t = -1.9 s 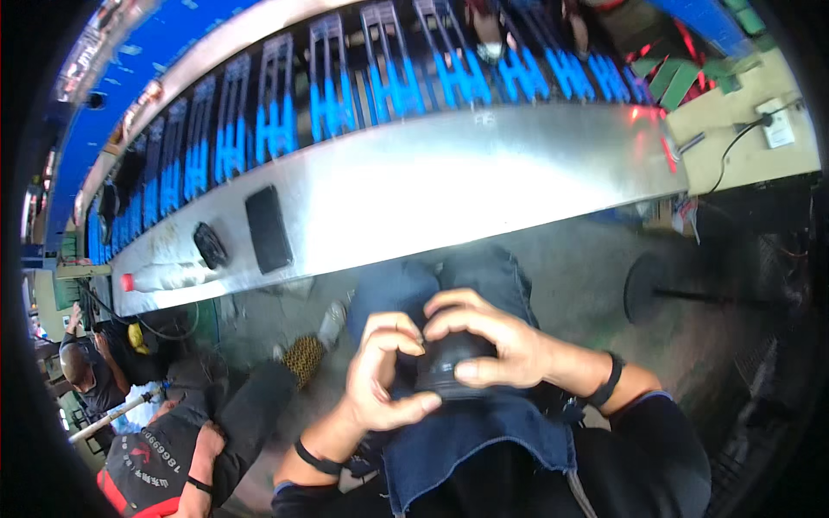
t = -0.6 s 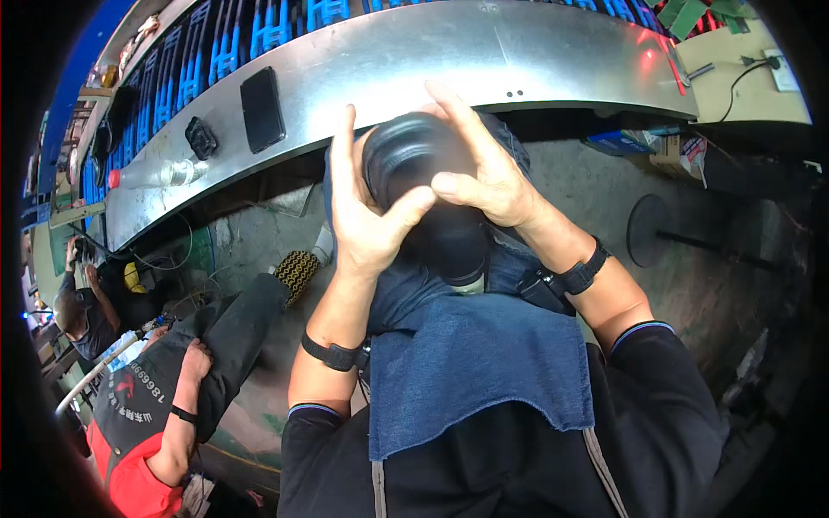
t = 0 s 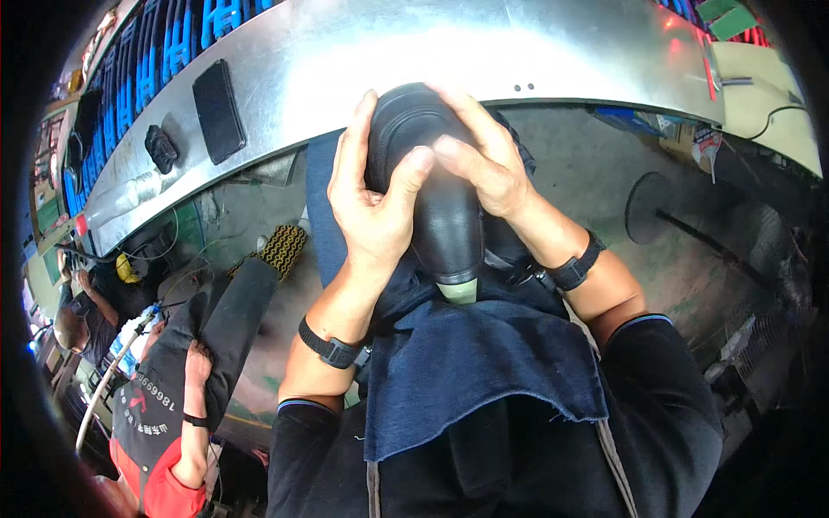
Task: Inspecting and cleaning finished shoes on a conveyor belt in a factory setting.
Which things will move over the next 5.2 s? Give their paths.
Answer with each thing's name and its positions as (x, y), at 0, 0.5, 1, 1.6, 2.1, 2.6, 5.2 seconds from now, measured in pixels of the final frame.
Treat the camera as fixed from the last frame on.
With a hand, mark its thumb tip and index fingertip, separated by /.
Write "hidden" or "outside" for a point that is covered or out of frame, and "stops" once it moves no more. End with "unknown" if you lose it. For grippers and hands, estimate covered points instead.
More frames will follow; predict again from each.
black leather shoe on green last: (430, 188) (392, 238) (486, 173) outside hidden hidden hidden
black leather shoe upper on green last: outside outside outside outside outside (633, 25) outside
left hand: (424, 156)/(374, 103) (274, 225)/(324, 179) (490, 217)/(448, 139) (236, 9)/outside unknown
right hand: (440, 155)/(426, 83) (526, 263)/(525, 198) (574, 88)/(534, 82) outside (571, 89)/(608, 54) (593, 80)/(619, 41) (517, 394)/(442, 314)

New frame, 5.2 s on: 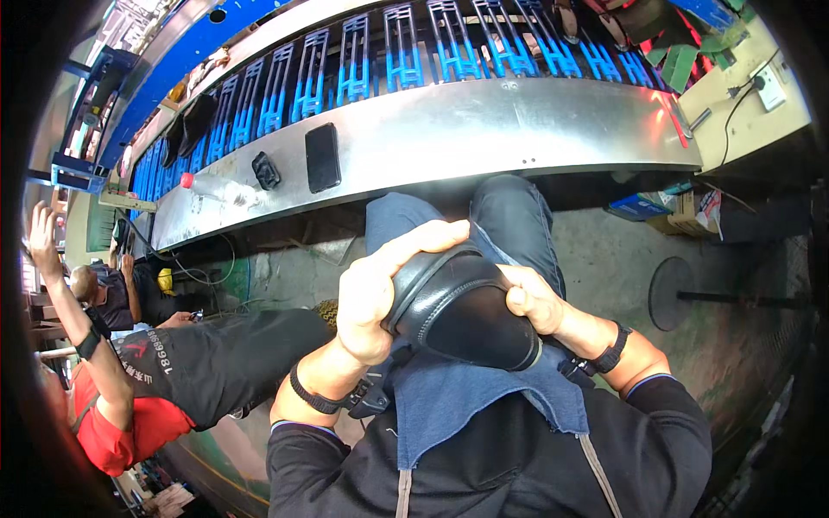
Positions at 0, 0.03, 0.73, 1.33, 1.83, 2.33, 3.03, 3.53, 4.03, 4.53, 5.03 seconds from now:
black leather shoe upper on green last: (469, 311) (470, 312) (492, 301) (520, 261) (526, 259) (360, 282) (397, 308) (413, 322) (422, 303) (448, 241) (464, 224)
black rubber sole: (417, 278) (418, 279) (441, 248) (472, 238) (493, 212) (400, 173) (435, 235) (436, 261) (448, 248) (454, 263) (488, 298)
left hand: (370, 293)/(448, 239) (373, 294)/(448, 240) (479, 315)/(410, 206) (481, 276)/(458, 175) (471, 292)/(455, 187) (317, 260)/(318, 218) (356, 289)/(386, 223) (368, 277)/(347, 205) (373, 233)/(417, 219) (393, 219)/(410, 212) (481, 294)/(483, 289)
right hand: (514, 296)/(463, 280) (514, 297)/(463, 280) (524, 286)/(476, 270) (541, 223)/(481, 234) (548, 216)/(491, 219) (428, 298)/(410, 252) (401, 296)/(380, 205) (408, 282)/(375, 226) (497, 341)/(475, 301) (438, 237)/(425, 187) (499, 290)/(501, 282)

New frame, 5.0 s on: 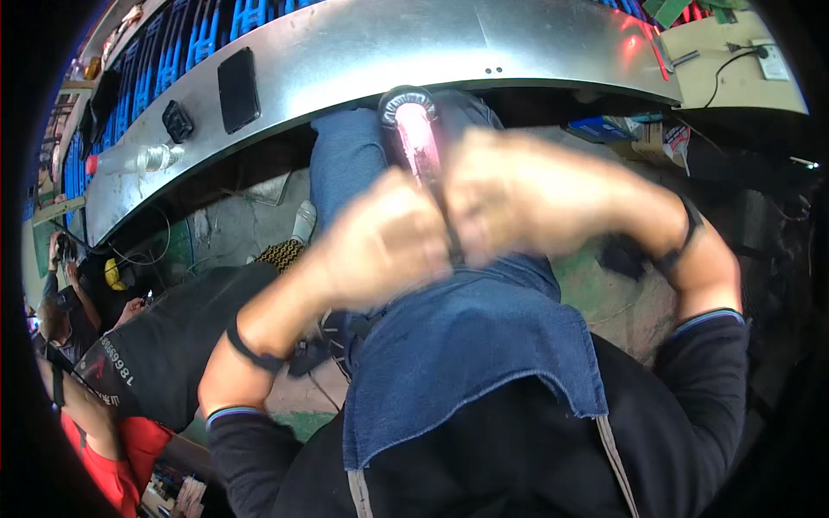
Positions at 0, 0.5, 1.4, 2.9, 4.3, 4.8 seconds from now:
black leather shoe upper on green last: (417, 149) (406, 95) (433, 157) (425, 130) (466, 56) (241, 42)
black rubber sole: (448, 233) (431, 163) (434, 223) (408, 81) (496, 102) hidden
left hand: (449, 244)/(449, 237) (427, 210)/(411, 172) (422, 253)/(410, 143) (422, 115)/(388, 80) (459, 93)/(423, 48) (231, 24)/(223, 12)
right hand: (471, 235)/(472, 223) (455, 186)/(457, 148) (458, 209)/(419, 166) (427, 105)/(422, 63) (578, 36)/(534, 33) outside

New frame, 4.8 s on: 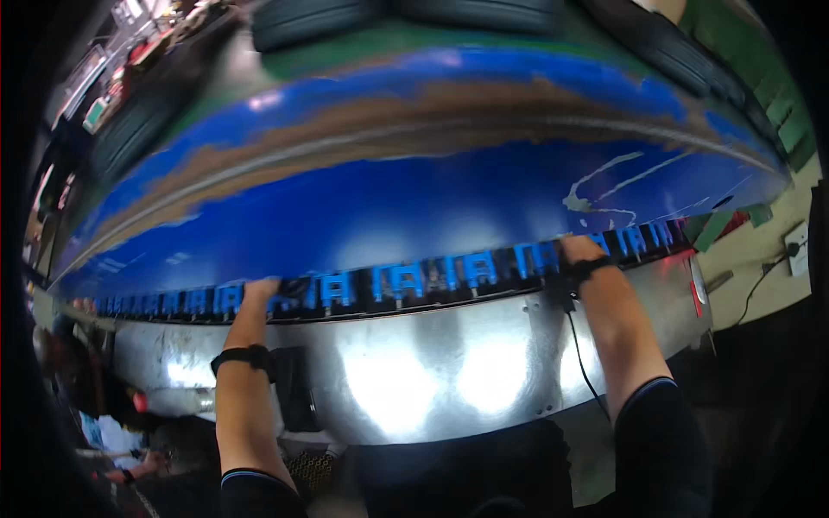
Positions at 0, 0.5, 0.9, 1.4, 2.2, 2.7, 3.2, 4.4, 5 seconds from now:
black leather shoe upper on green last: (290, 287) (249, 299) (249, 299) (249, 299) hidden hidden hidden hidden hidden
black leather shoe upper on green last: (583, 295) (564, 378) (615, 460) outside outside hidden hidden outside outside
black rubber sole: (143, 114) (214, 64) outside outside outside outside outside outside outside
left hand: (279, 265)/(270, 244) (137, 131)/(122, 139) outside (373, 482)/(369, 464) outside outside outside outside outside
right hand: (527, 192)/(539, 179) (569, 406)/(594, 379) (630, 445)/(661, 407) outside outside outside outside outside outside

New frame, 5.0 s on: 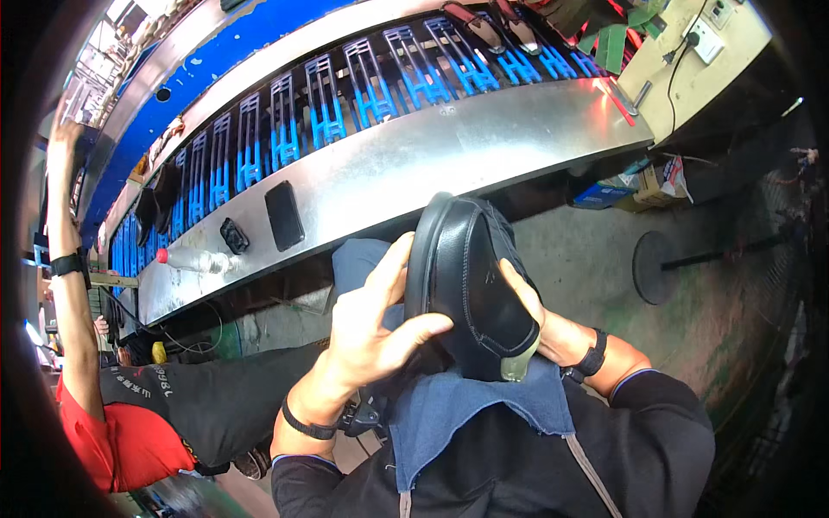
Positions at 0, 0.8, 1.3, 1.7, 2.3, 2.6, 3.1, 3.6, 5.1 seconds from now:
black leather shoe upper on green last: (482, 287) (483, 297) (344, 354) (358, 346) (384, 332) (396, 317) (406, 273) (413, 241) (423, 282)
black rubber sole: (422, 265) (433, 270) (351, 315) (376, 305) (395, 279) (422, 381) (427, 284) (434, 290) (428, 304)
left hand: (442, 319)/(407, 234) (446, 342)/(397, 250) (275, 338)/(328, 289) (301, 321)/(361, 275) (324, 279)/(377, 259) (340, 285)/(368, 276) (395, 230)/(403, 229) (430, 341)/(432, 333) (418, 311)/(410, 246)
right hand: (498, 254)/(445, 268) (498, 253)/(443, 266) (380, 336)/(380, 297) (372, 304)/(333, 261) (437, 343)/(392, 308) (411, 329)/(374, 288) (422, 230)/(416, 232) (468, 325)/(472, 313) (430, 282)/(408, 276)

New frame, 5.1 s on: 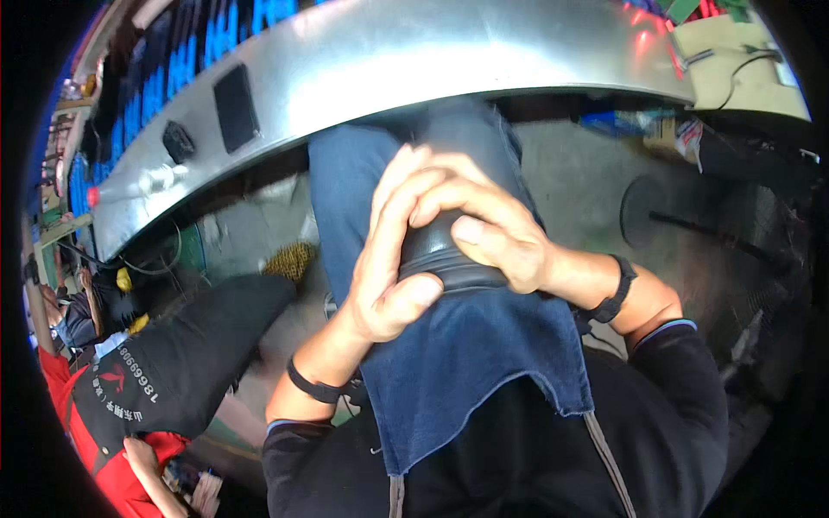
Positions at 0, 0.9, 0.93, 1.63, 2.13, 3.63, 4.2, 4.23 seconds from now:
black leather shoe upper on green last: (447, 240) (422, 209) (416, 204) (426, 172) (390, 213) hidden hidden hidden
black rubber sole: (453, 277) (382, 142) (377, 132) (399, 100) (374, 148) hidden hidden hidden
left hand: (442, 295)/(425, 170) (424, 222)/(335, 144) (414, 204)/(320, 129) (417, 140)/(375, 101) (283, 193)/(325, 152) (228, 2)/(206, 3) unknown
right hand: (460, 244)/(422, 225) (403, 203)/(393, 86) (402, 191)/(391, 81) (427, 124)/(421, 90) (514, 208)/(498, 150) outside outside outside

